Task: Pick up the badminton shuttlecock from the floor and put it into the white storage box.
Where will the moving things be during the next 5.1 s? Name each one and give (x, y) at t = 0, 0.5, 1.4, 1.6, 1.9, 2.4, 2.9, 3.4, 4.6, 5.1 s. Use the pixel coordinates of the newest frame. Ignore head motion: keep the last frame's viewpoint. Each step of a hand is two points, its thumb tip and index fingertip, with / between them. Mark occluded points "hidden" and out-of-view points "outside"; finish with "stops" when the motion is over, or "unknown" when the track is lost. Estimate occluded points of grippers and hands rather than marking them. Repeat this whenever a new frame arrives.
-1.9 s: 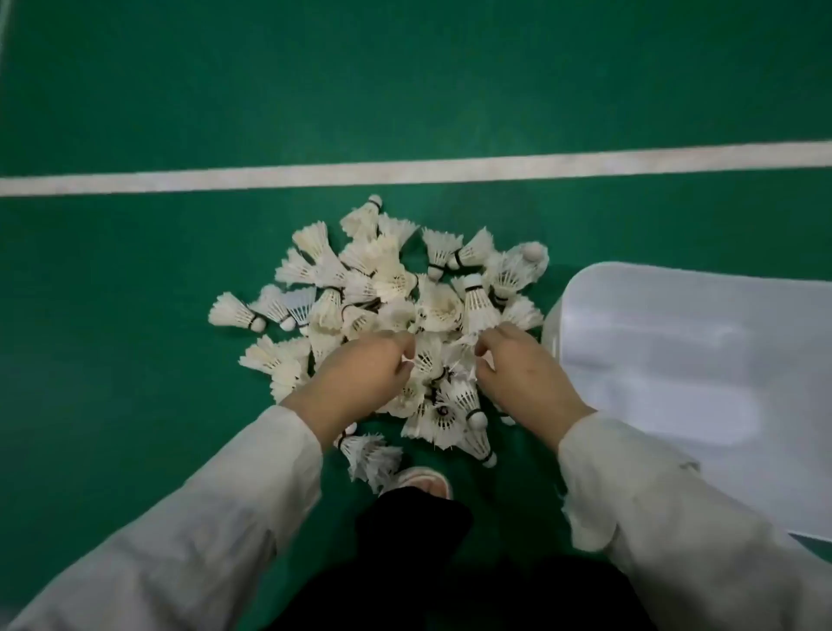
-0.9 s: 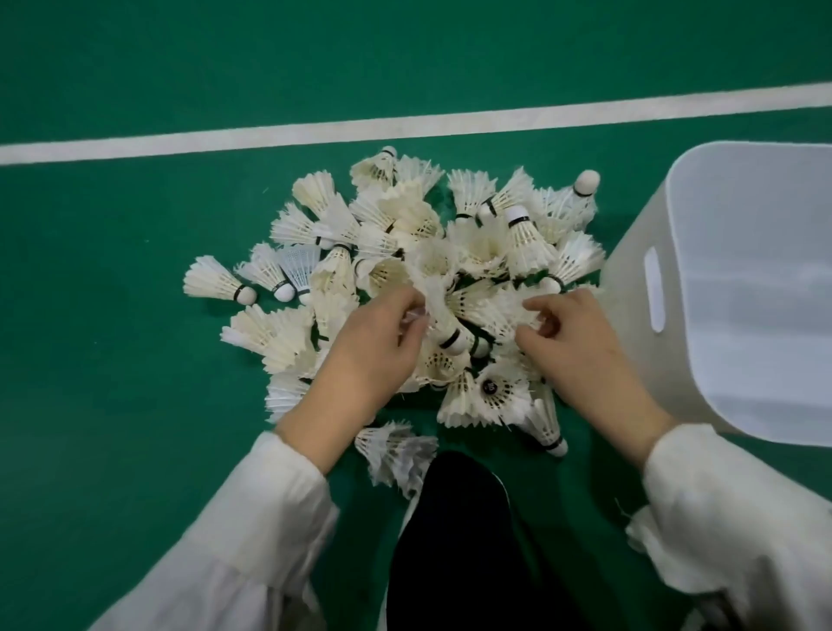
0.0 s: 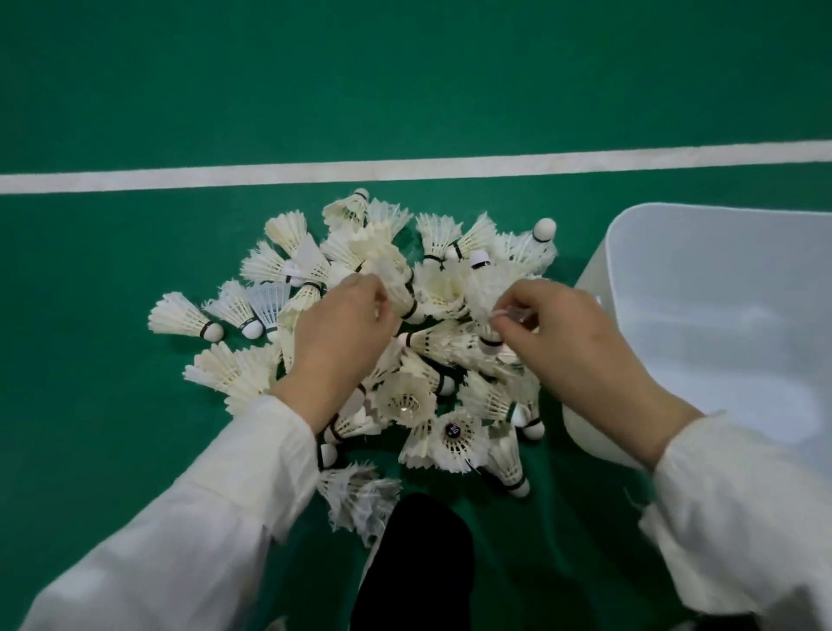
white feather shuttlecock: (493, 306) (763, 246) (610, 320) stops
white feather shuttlecock: (395, 289) (551, 255) (577, 320) (595, 310) (563, 322) (706, 306) (642, 321) hidden (646, 323) (646, 323)
white feather shuttlecock: (358, 393) (450, 370) (508, 408) (526, 406) (512, 407) (550, 324) (557, 351) (560, 352) (736, 371) (679, 323)
left hand: (391, 291)/(383, 299) (549, 243)/(533, 244) (573, 315)/(566, 318) (588, 306)/(582, 303) (581, 286)/(571, 262) (527, 345)/(533, 340) (542, 353)/(545, 349) (550, 345)/(548, 346) (452, 328)/(447, 320) (465, 313)/(456, 312)
right hand: (491, 303)/(488, 310) (764, 228)/(781, 246) (655, 283)/(629, 264) (603, 318)/(577, 277) (551, 325)/(550, 298) (711, 319)/(715, 313) (655, 336)/(649, 320) (657, 288)/(626, 269) (759, 366)/(760, 378) (697, 329)/(683, 321)

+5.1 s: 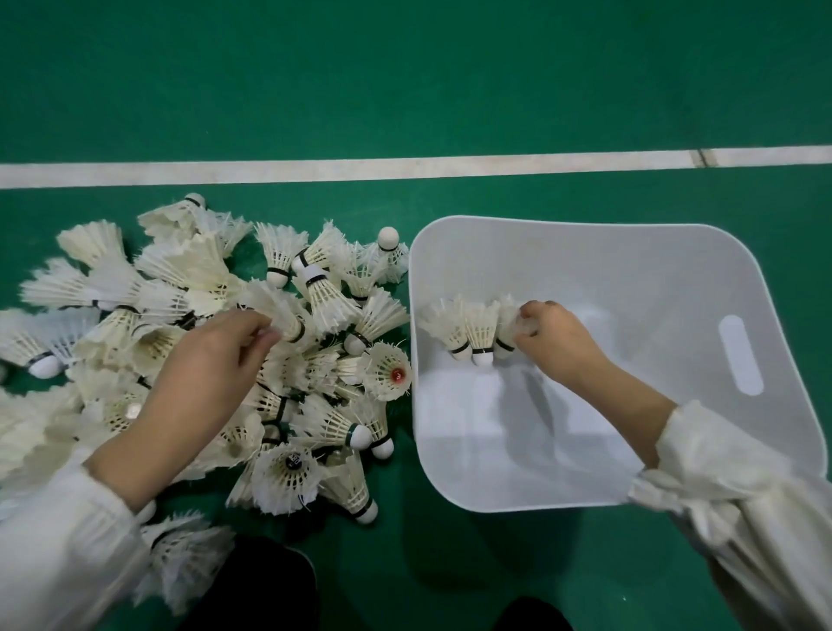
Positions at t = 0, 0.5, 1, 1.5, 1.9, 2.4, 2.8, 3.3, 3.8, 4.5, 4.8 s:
white feather shuttlecock: (508, 328) (517, 338) (527, 349) stops
white feather shuttlecock: (278, 314) (246, 320) (298, 387) (333, 372) (305, 350) (306, 352) (295, 342) (551, 291) (555, 342) (555, 332) (559, 333)
cream feather shuttlecock: (153, 349) (153, 349) (153, 349) (153, 349) (151, 349) (148, 349) (105, 332) (310, 297) (360, 363) stops
white feather shuttlecock: hidden hidden hidden hidden (147, 403) (128, 431) (73, 430) (223, 415) (278, 460) stops
left hand: (279, 334)/(271, 333) (215, 329)/(225, 322) (234, 355)/(245, 339) (278, 346)/(282, 343) (141, 348)/(140, 362) (125, 331)/(113, 344) (82, 311)/(60, 371) (280, 251)/(261, 312) (340, 330)/(320, 375) stops
right hand: (527, 331)/(519, 323) (321, 359)/(279, 320) (292, 390)/(300, 392) (340, 384)/(329, 391) (302, 365)/(298, 371) (303, 365)/(302, 369) (279, 357)/(280, 360) (563, 287)/(571, 308) (571, 351)/(585, 367) (572, 341)/(565, 317) (583, 328)/(573, 324)

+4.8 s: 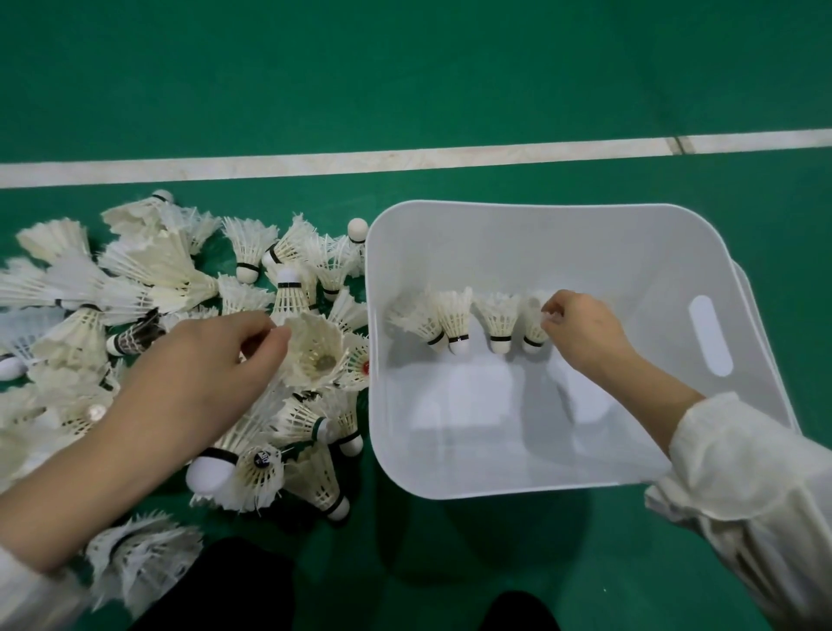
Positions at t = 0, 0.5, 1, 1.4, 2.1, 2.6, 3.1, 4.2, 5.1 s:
cream feather shuttlecock: (312, 349) (302, 346) (318, 242) (599, 341) (580, 324) (581, 320) stops
white feather shuttlecock: (231, 449) (226, 445) (252, 331) (318, 315) (338, 336) (326, 342) (286, 299) hidden hidden
white feather shuttlecock: hidden hidden hidden hidden hidden hidden hidden (130, 404) (171, 391)
left hand: (291, 323)/(277, 363) (272, 316)/(253, 366) (190, 256)/(214, 267) (317, 347)/(319, 342) (332, 360)/(331, 348) (323, 347)/(321, 330) (246, 308)/(250, 256) (167, 371)/(165, 397) (131, 365)/(118, 348)
right hand: (556, 315)/(547, 312) (500, 282)/(487, 259) (324, 270)/(320, 270) (623, 333)/(614, 342) (600, 319)/(589, 287) (444, 289)/(418, 265) (253, 312)/(276, 290) (179, 403)/(164, 366) (232, 374)/(246, 379)

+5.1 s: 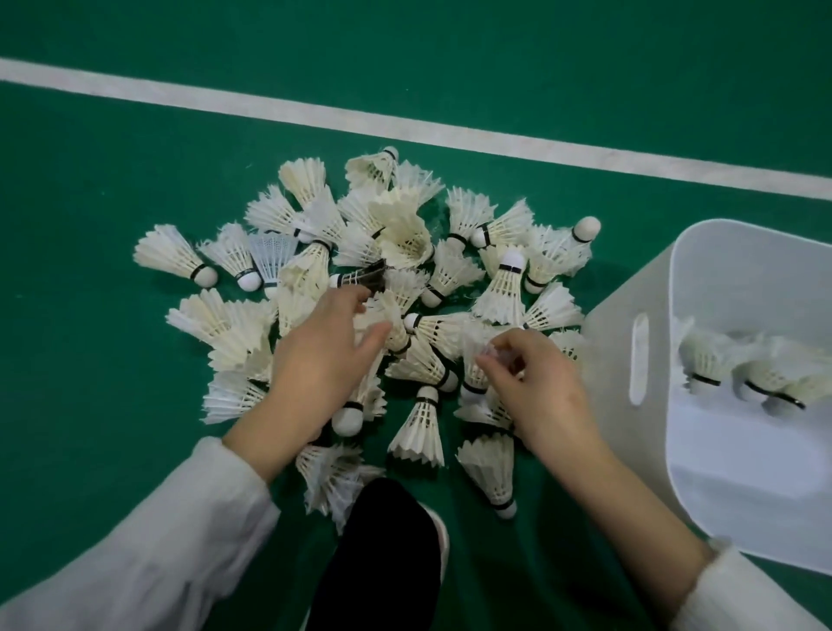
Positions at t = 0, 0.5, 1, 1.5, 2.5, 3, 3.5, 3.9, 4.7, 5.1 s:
white feather shuttlecock: (478, 358) (535, 291) outside (712, 400) (665, 453) stops
cream feather shuttlecock: (386, 323) (440, 294) (677, 351) (648, 331) (610, 340) (800, 271) (671, 380) stops
white feather shuttlecock: (356, 397) (393, 378) (726, 615) (644, 502) (602, 428) (808, 376) (649, 339) (672, 339) (756, 408) (750, 399)
white feather shuttlecock: hidden hidden (499, 405) (499, 405) (499, 405) (499, 405) (499, 405) (499, 405) (500, 399) (510, 387)
left hand: (388, 314)/(368, 293) (443, 272)/(430, 285) (764, 334)/(699, 324) (704, 344)/(661, 332) (635, 335)/(614, 335) (755, 324)/(707, 216) (596, 354)/(588, 338) (610, 337)/(610, 337) (501, 400)/(469, 390) (509, 366)/(510, 362)
right hand: (479, 348)/(487, 356) (563, 270)/(558, 285) outside (773, 430)/(757, 430) (757, 352)/(743, 324) (831, 279)/outside (697, 375)/(682, 380) (737, 341)/(717, 323) (761, 414)/(773, 439) (749, 400)/(744, 370)

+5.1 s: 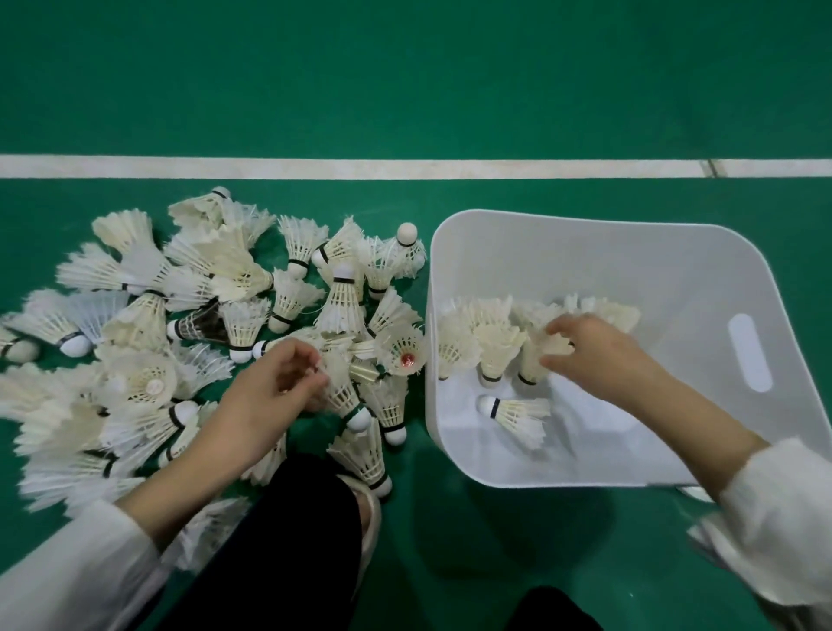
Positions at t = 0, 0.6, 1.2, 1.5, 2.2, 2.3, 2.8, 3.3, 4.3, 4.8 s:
white feather shuttlecock: (539, 354) (521, 387) stops
white feather shuttlecock: (341, 393) (506, 237) (608, 295) (583, 366) hidden hidden hidden hidden (567, 355) (567, 355)
white feather shuttlecock: hidden hidden (398, 344) (389, 344) (352, 351) (345, 342) (342, 291) (338, 309) (637, 391) (589, 369)
white feather shuttlecock: hidden hidden hidden hidden hidden hidden hidden (223, 389) (387, 340) (398, 338)
white feather shuttlecock: (363, 457) (363, 457) (363, 457) (363, 457) (363, 457) (363, 457) (360, 461) (337, 452) (277, 428) (285, 429)
left hand: (327, 373)/(324, 370) (347, 307)/(350, 280) (391, 360)/(387, 356) (377, 340)/(382, 337) (360, 333)/(361, 330) (350, 330)/(351, 325) (340, 428)/(336, 415) (237, 372)/(225, 351) (369, 344)/(358, 345) (385, 344)/(369, 344)
right hand: (545, 355)/(544, 331) (504, 246)/(519, 262) (621, 293)/(629, 301) (585, 379)/(593, 391) (400, 307)/(377, 273) (342, 336)/(326, 309) (349, 310)/(368, 313) (350, 333)/(366, 330) (648, 395)/(654, 408) (593, 362)/(584, 347)

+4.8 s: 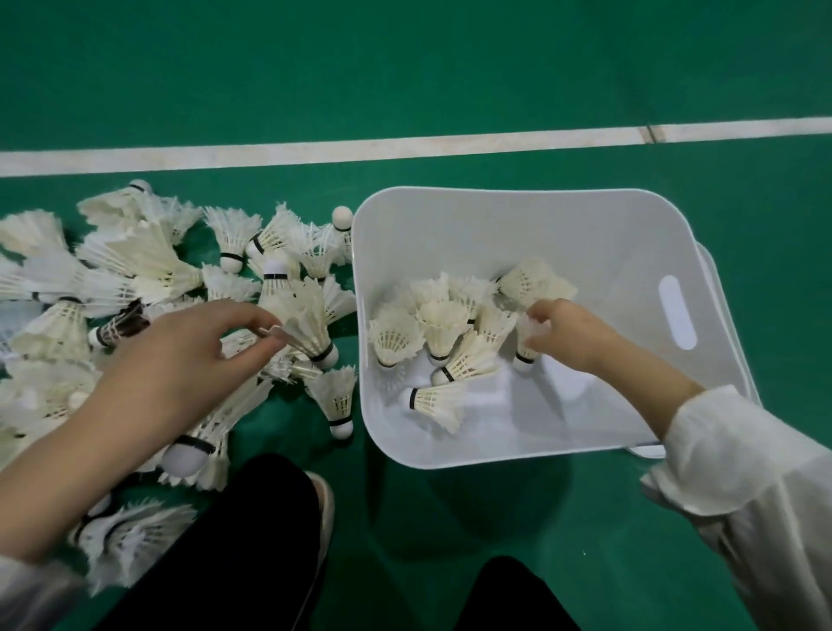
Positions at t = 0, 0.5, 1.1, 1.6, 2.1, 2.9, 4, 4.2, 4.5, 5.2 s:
white feather shuttlecock: (530, 341) (544, 357) (544, 357) (544, 357) (544, 357) (544, 357) (544, 357) (544, 357) (544, 357) hidden
white feather shuttlecock: (306, 325) (274, 326) (529, 173) (570, 306) (551, 312) hidden hidden hidden hidden hidden
white feather shuttlecock: (211, 431) (194, 434) (228, 315) (294, 320) (301, 309) (521, 290) (505, 300) (479, 298) (479, 298) hidden
white feather shuttlecock: (334, 401) (334, 401) (334, 401) (334, 401) (334, 401) (339, 400) (334, 397) (319, 406) (268, 389) (223, 361)
left hand: (301, 333)/(286, 334) (269, 325)/(269, 317) (221, 279)/(212, 276) (295, 333)/(285, 332) (281, 316)/(292, 313) (325, 415)/(335, 375) (322, 398)/(316, 391) (310, 405)/(309, 400) (248, 396)/(250, 387) (79, 388)/(71, 395)
right hand: (534, 333)/(527, 320) (457, 230)/(437, 225) (555, 168)/(552, 197) (579, 316)/(578, 331) (462, 197)/(445, 180) (526, 294)/(537, 311) (496, 315)/(500, 312) (474, 266)/(467, 258) (238, 406)/(229, 373) (200, 385)/(193, 375)

